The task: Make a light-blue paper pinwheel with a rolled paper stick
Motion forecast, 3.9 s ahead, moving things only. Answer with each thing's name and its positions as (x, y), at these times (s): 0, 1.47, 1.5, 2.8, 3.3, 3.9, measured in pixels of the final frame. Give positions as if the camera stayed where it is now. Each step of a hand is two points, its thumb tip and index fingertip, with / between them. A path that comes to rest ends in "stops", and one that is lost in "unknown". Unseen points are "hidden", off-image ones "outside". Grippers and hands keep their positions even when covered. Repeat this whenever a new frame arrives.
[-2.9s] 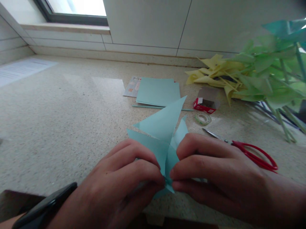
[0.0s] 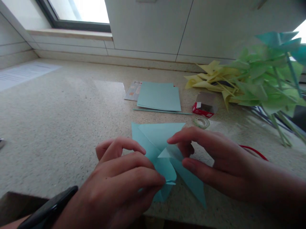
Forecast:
left hand: (150, 180)/(163, 186) (152, 197)/(153, 200) (152, 197)/(153, 201) (145, 184)/(161, 195) (156, 182)/(167, 191) (155, 180)/(159, 189)
right hand: (182, 163)/(171, 150) (175, 187)/(172, 188) (175, 187)/(171, 189) (177, 197)/(176, 197) (177, 196)/(176, 197) (178, 185)/(175, 184)

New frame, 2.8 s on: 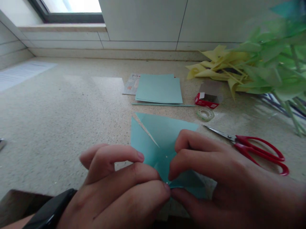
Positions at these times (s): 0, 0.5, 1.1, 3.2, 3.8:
light-blue paper pinwheel: (163, 149) (163, 151) (165, 152) (180, 160) (181, 170)
left hand: (144, 181)/(160, 192) (155, 179)/(167, 189) (154, 176)/(159, 186) (151, 181)/(191, 181) (150, 192)/(178, 209)
right hand: (179, 194)/(177, 195) (179, 192)/(178, 195) (180, 182)/(176, 181) (208, 145)/(214, 135) (194, 138)/(185, 137)

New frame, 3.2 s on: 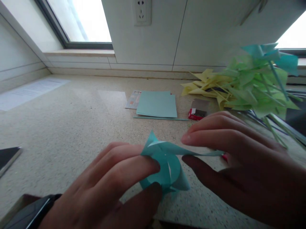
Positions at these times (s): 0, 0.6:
light-blue paper pinwheel: (167, 164) (169, 173)
left hand: (146, 183)/(173, 179) (146, 193)/(166, 206)
right hand: (186, 153)/(186, 146) (179, 148)/(172, 147)

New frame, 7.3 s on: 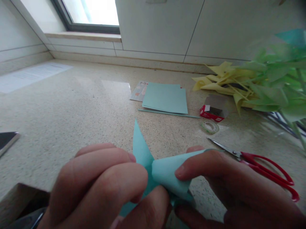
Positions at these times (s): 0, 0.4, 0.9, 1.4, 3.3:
light-blue paper pinwheel: (162, 175) (165, 166) (166, 164) (167, 160) (170, 159)
right hand: (177, 205)/(178, 180) (189, 182)/(186, 167) (189, 177)/(186, 156) (188, 174)/(187, 155) unknown

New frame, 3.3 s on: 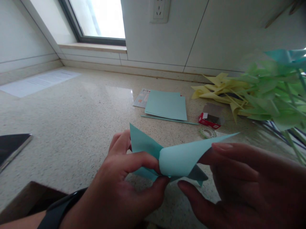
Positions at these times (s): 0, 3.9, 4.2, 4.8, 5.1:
light-blue paper pinwheel: (170, 162) (190, 170) (184, 173) (169, 168) (170, 171)
left hand: (159, 171)/(165, 178) (162, 201)/(178, 179) (165, 205)/(175, 182) (177, 185)/(183, 176) (181, 178)/(180, 174)

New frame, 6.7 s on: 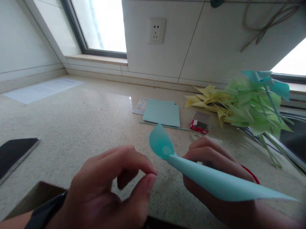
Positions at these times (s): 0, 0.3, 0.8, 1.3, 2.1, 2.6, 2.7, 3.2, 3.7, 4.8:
light-blue paper pinwheel: (184, 165) (177, 162) (173, 163) (175, 164) (174, 168) (173, 171) (174, 172) (174, 173) (178, 147) (168, 153)
left hand: (146, 171)/(152, 171) (160, 167)/(172, 157) (163, 160)/(164, 164) (155, 162)/(153, 163) (152, 182)/(170, 167) (151, 178)/(167, 160) (152, 179)/(168, 163) (142, 185)/(163, 174) (140, 166)/(132, 134) (170, 153)/(171, 155)
right hand: (183, 168)/(183, 170) (190, 166)/(181, 162) (188, 163)/(177, 163) (178, 166)/(176, 166) (185, 166)/(176, 166) (185, 166)/(175, 169) (185, 167)/(175, 170) (187, 168)/(176, 171) (183, 155)/(187, 157) (167, 150)/(164, 150)

